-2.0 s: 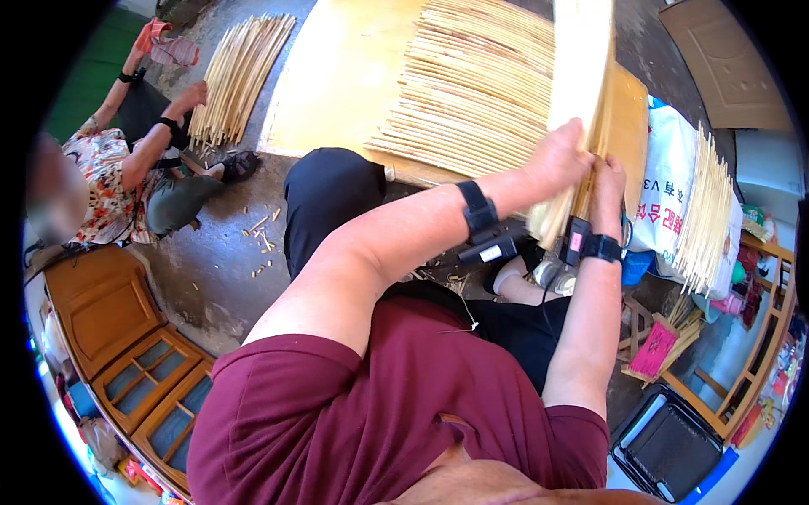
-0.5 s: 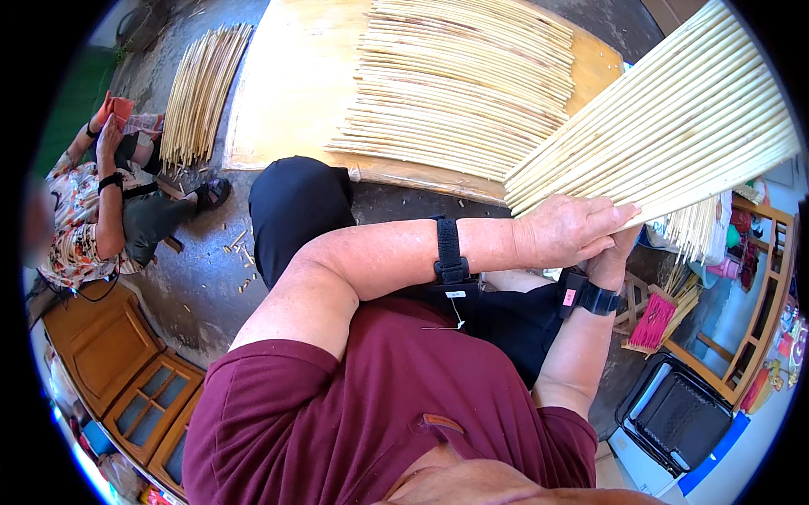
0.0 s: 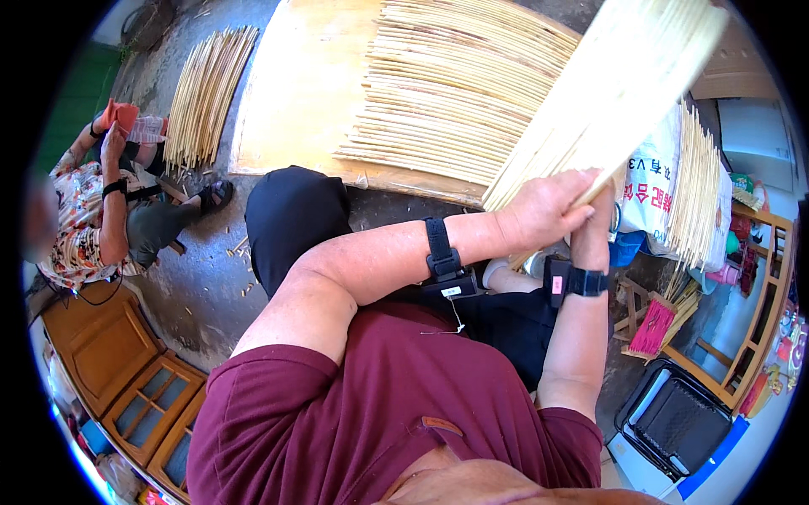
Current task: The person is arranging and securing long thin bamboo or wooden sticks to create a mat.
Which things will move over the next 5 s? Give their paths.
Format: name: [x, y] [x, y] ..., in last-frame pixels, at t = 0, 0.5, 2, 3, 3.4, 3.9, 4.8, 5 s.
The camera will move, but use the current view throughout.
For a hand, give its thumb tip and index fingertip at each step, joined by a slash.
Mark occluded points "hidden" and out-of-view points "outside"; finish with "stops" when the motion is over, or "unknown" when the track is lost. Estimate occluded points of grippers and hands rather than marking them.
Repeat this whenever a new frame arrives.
flat panel of joined pale stalks: [609, 98] [499, 89] [473, 89] stops
left hand: [585, 205]/[598, 166] [451, 102]/[452, 89] [457, 57]/[443, 28] [453, 55]/[444, 27] [467, 90]/[461, 59] [464, 102]/[460, 70] [471, 95]/[466, 63] [472, 96]/[468, 65]
right hand: [589, 158]/[576, 156] [532, 124]/[533, 121] [504, 101]/[531, 84] unknown

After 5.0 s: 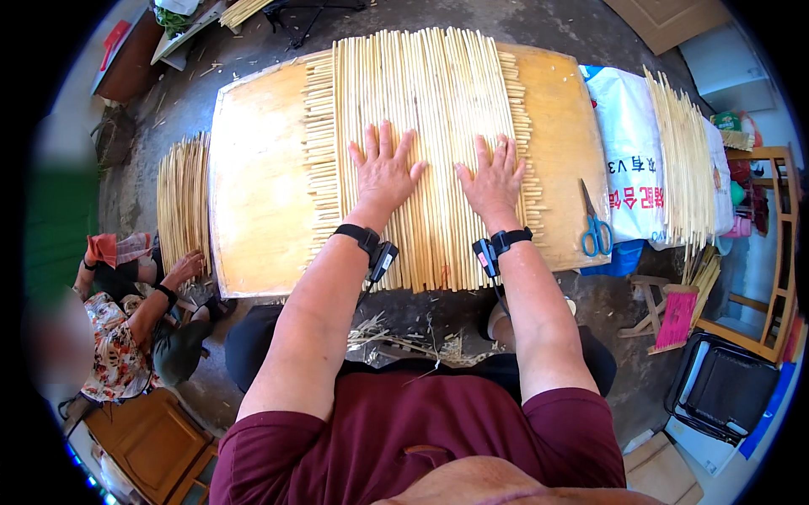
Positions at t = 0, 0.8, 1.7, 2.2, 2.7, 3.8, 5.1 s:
flat panel of joined pale stalks: [423, 148] [425, 173] [431, 175] [430, 194] [423, 186] [417, 150] [423, 150]
left hand: [425, 159]/[411, 125] [456, 200]/[432, 164] [437, 194]/[421, 160] unknown
right hand: [461, 163]/[484, 135] [458, 154]/[480, 120] [451, 212]/[472, 183] [453, 207]/[486, 181] [450, 204]/[481, 175] [462, 207]/[491, 179] unknown

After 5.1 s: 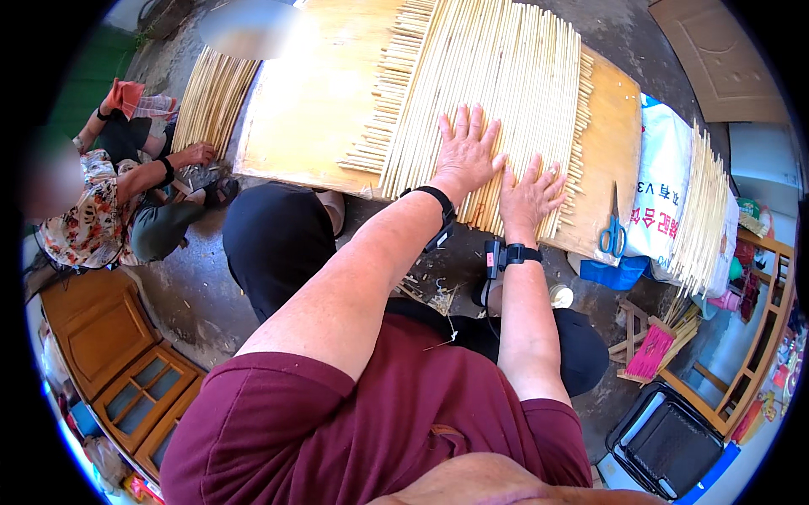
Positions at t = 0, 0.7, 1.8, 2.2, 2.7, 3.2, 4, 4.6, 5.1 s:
flat panel of joined pale stalks: [490, 101] [487, 97] [477, 89] [485, 89] [485, 105] [482, 112] [485, 136] [493, 124] [482, 124]
left hand: [504, 152]/[495, 115] [515, 157]/[504, 120] [504, 149]/[493, 112] [506, 153]/[495, 115] [481, 147]/[468, 111] [475, 152]/[458, 115] [463, 146]/[450, 110] [458, 145]/[445, 108] [453, 140]/[439, 104]

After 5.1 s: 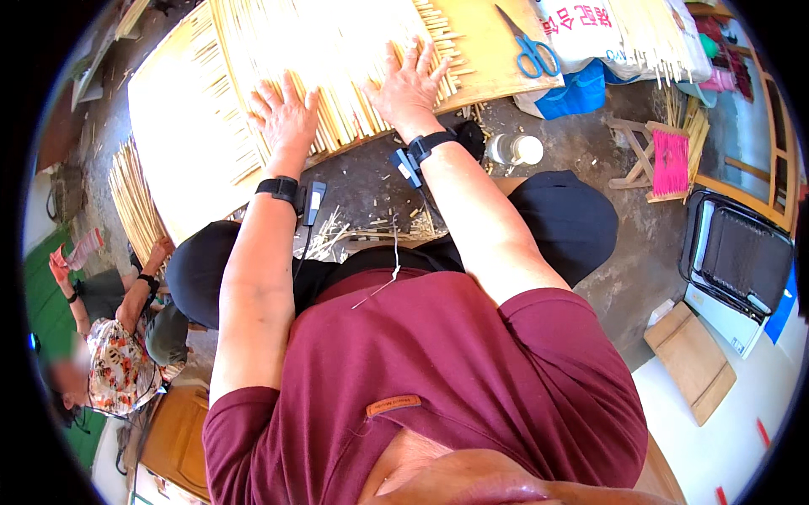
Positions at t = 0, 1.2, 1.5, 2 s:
flat panel of joined pale stalks: [326, 50] [327, 22] [321, 20] [320, 36]
left hand: [315, 83]/[283, 66] [366, 49]/[345, 23] [369, 44]/[347, 21] [341, 25]/[316, 9]
right hand: [363, 76]/[395, 34] [370, 82]/[402, 46] [362, 55]/[388, 21] unknown

